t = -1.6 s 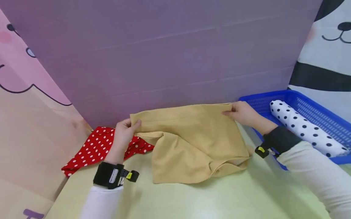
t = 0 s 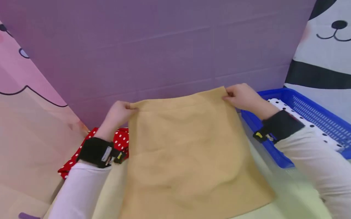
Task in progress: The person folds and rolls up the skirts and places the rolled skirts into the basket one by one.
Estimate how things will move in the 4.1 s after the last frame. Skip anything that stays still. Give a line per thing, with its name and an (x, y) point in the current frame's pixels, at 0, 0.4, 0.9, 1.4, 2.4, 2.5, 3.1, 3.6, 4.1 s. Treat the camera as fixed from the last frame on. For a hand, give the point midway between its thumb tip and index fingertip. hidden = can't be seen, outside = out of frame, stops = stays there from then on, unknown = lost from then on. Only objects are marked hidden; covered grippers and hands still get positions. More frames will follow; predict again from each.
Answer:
tan skirt: (189, 158) (196, 161) (199, 164) (199, 164) (200, 165) (200, 166) (195, 166) stops
left hand: (136, 113) (154, 122) (168, 134) (172, 136) (179, 145) (178, 145) (151, 153) (143, 166) (148, 157)
right hand: (229, 98) (222, 115) (219, 125) (218, 127) (215, 138) (215, 138) (216, 138) (217, 138) (205, 134)

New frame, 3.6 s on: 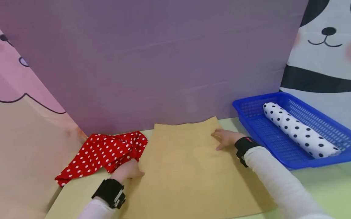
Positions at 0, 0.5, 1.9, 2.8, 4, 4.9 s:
tan skirt: (192, 172) (193, 171) (207, 175) (223, 172) (196, 175) (202, 171)
left hand: (141, 172) (145, 163) (184, 177) (225, 177) (176, 176) (212, 164)
right hand: (215, 143) (203, 138) (176, 134) (218, 133) (198, 134) (203, 113)

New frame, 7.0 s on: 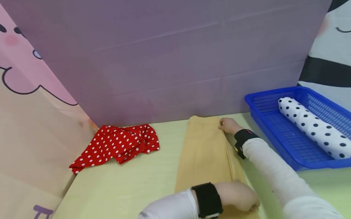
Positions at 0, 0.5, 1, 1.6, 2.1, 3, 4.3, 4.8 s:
tan skirt: (208, 168) (213, 170) (211, 171) (218, 170) (215, 158) (213, 150) (214, 148) (212, 156)
left hand: (252, 207) (228, 163) (201, 150) (198, 150) (197, 154) (182, 147) (187, 159) (190, 170)
right hand: (220, 126) (219, 126) (212, 142) (212, 142) (216, 164) (218, 158) unknown

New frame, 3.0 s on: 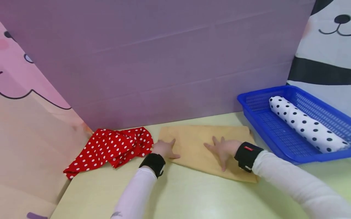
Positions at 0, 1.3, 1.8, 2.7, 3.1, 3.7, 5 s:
tan skirt: (208, 150) (209, 148) (207, 155) (208, 160) stops
left hand: (178, 148) (183, 159) (186, 170) (190, 170) (190, 170) (194, 170) (203, 196)

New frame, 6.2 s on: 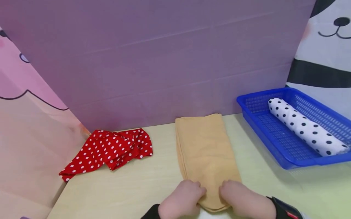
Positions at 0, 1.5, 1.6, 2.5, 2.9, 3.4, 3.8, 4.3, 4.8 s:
tan skirt: (207, 161) (205, 155) (205, 154) (205, 153) (205, 152) (205, 151) (204, 148) stops
left hand: (199, 203) (197, 177) (197, 176) (197, 172) (202, 178) (199, 182) (199, 170) (200, 165) (196, 164)

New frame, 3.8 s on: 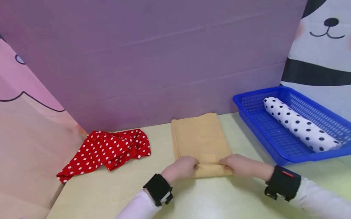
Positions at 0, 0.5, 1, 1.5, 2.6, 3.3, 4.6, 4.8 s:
left hand: (196, 168) (198, 164) (194, 163) (197, 165) (202, 153) (202, 151) (208, 154) (208, 155)

